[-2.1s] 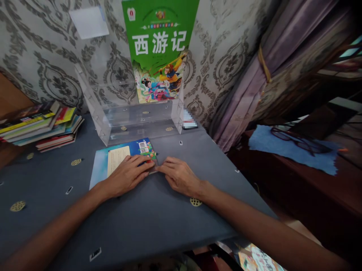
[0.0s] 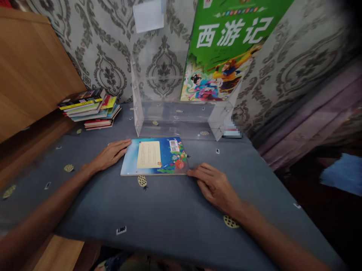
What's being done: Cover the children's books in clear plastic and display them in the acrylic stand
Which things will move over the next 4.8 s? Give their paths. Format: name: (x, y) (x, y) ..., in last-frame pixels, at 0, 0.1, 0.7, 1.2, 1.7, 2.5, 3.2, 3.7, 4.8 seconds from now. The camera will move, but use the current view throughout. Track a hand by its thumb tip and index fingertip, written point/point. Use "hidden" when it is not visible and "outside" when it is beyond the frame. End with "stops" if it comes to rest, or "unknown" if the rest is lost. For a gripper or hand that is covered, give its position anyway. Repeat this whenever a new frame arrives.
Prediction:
blue children's book with carp cover: (154, 156) (154, 155) (158, 164) (160, 170) (160, 171) (158, 173) (158, 174) (158, 173) (154, 174)
left hand: (127, 150)/(132, 142) (125, 154)/(131, 145) (126, 187)/(132, 174) (131, 198)/(137, 185) (132, 198)/(136, 185) (137, 209)/(143, 197) (136, 205)/(142, 196) (135, 212)/(142, 197) (139, 207)/(145, 199)
right hand: (198, 175)/(185, 177) (198, 176)/(185, 177) (198, 174)/(191, 172) (199, 178)/(191, 173) (174, 204)/(164, 198) (144, 211)/(142, 207) (144, 212)/(141, 206) (147, 206)/(147, 203) (145, 209)/(145, 210)

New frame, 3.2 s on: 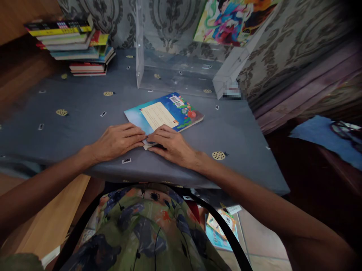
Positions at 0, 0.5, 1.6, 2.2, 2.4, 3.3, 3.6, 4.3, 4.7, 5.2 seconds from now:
left hand: (142, 143)/(146, 138) (142, 147)/(147, 138) (145, 143)/(149, 140) (145, 144)/(150, 139) (144, 145)/(150, 139) (143, 156)/(152, 150) (143, 157)/(153, 150) (154, 156)/(161, 148) (165, 153)/(169, 142) (184, 147)/(186, 135)
right hand: (149, 148)/(146, 144) (153, 143)/(151, 144) (151, 143)/(150, 146) (152, 145)/(151, 148) (152, 146)/(150, 148) (155, 156)/(148, 153) (155, 155)/(149, 153) (161, 153)/(156, 152) (173, 143)/(167, 143) (189, 133)/(183, 133)

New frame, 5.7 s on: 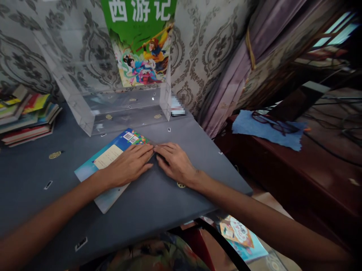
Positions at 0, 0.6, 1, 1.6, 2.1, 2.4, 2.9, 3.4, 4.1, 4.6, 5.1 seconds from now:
blue children's book with carp cover: (115, 164) (116, 163) (115, 164) (116, 165) (119, 166) (120, 175) (148, 190) (151, 202) (115, 150) (133, 140) (129, 131)
left hand: (153, 166)/(155, 153) (155, 159)/(159, 151) (155, 161)/(159, 153) (147, 152)/(151, 147) (123, 147)/(126, 138) (112, 156)/(115, 150) (117, 230)/(127, 176) (134, 225)/(138, 196) unknown
right hand: (157, 156)/(151, 152) (161, 153)/(155, 150) (161, 153)/(155, 150) (162, 154)/(155, 151) (156, 157)/(150, 151) (154, 155)/(148, 149) (152, 156)/(146, 149) (151, 167)/(146, 156) (158, 158)/(151, 156) (155, 150)/(146, 147) (154, 140)/(147, 142)

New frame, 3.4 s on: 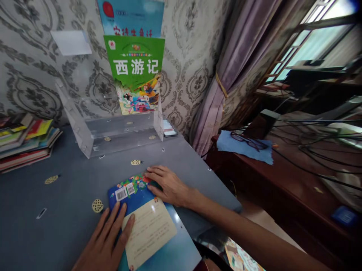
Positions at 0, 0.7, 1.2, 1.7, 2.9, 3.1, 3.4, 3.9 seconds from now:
blue children's book with carp cover: (149, 224) (114, 171) (131, 161) (127, 152) (121, 142) (118, 143) (119, 144) (122, 146)
right hand: (148, 187)/(143, 176) (154, 178)/(147, 175) (151, 170)/(143, 167) (150, 160)/(143, 162) (139, 104)/(137, 117) (137, 104)/(136, 118) (138, 124)/(134, 131) (145, 163)/(142, 163)

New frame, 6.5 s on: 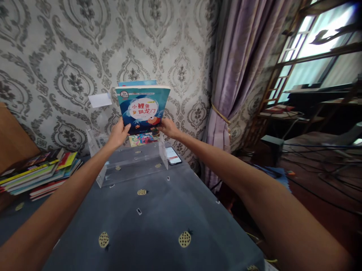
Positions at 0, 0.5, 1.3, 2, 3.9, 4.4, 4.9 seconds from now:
blue children's book with carp cover: (143, 111) (144, 110) (139, 113) (141, 116) (142, 121) stops

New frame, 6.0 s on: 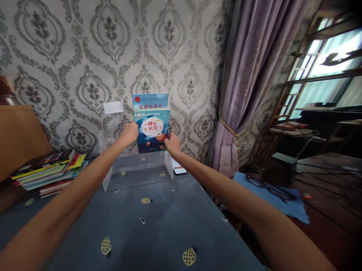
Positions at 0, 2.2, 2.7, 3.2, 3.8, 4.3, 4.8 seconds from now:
left hand: (135, 127)/(137, 130) (139, 121)/(138, 122) (139, 121)/(138, 120) (141, 131)/(137, 125) (116, 180)/(123, 173) (83, 192)/(87, 186) (83, 192)/(85, 187)

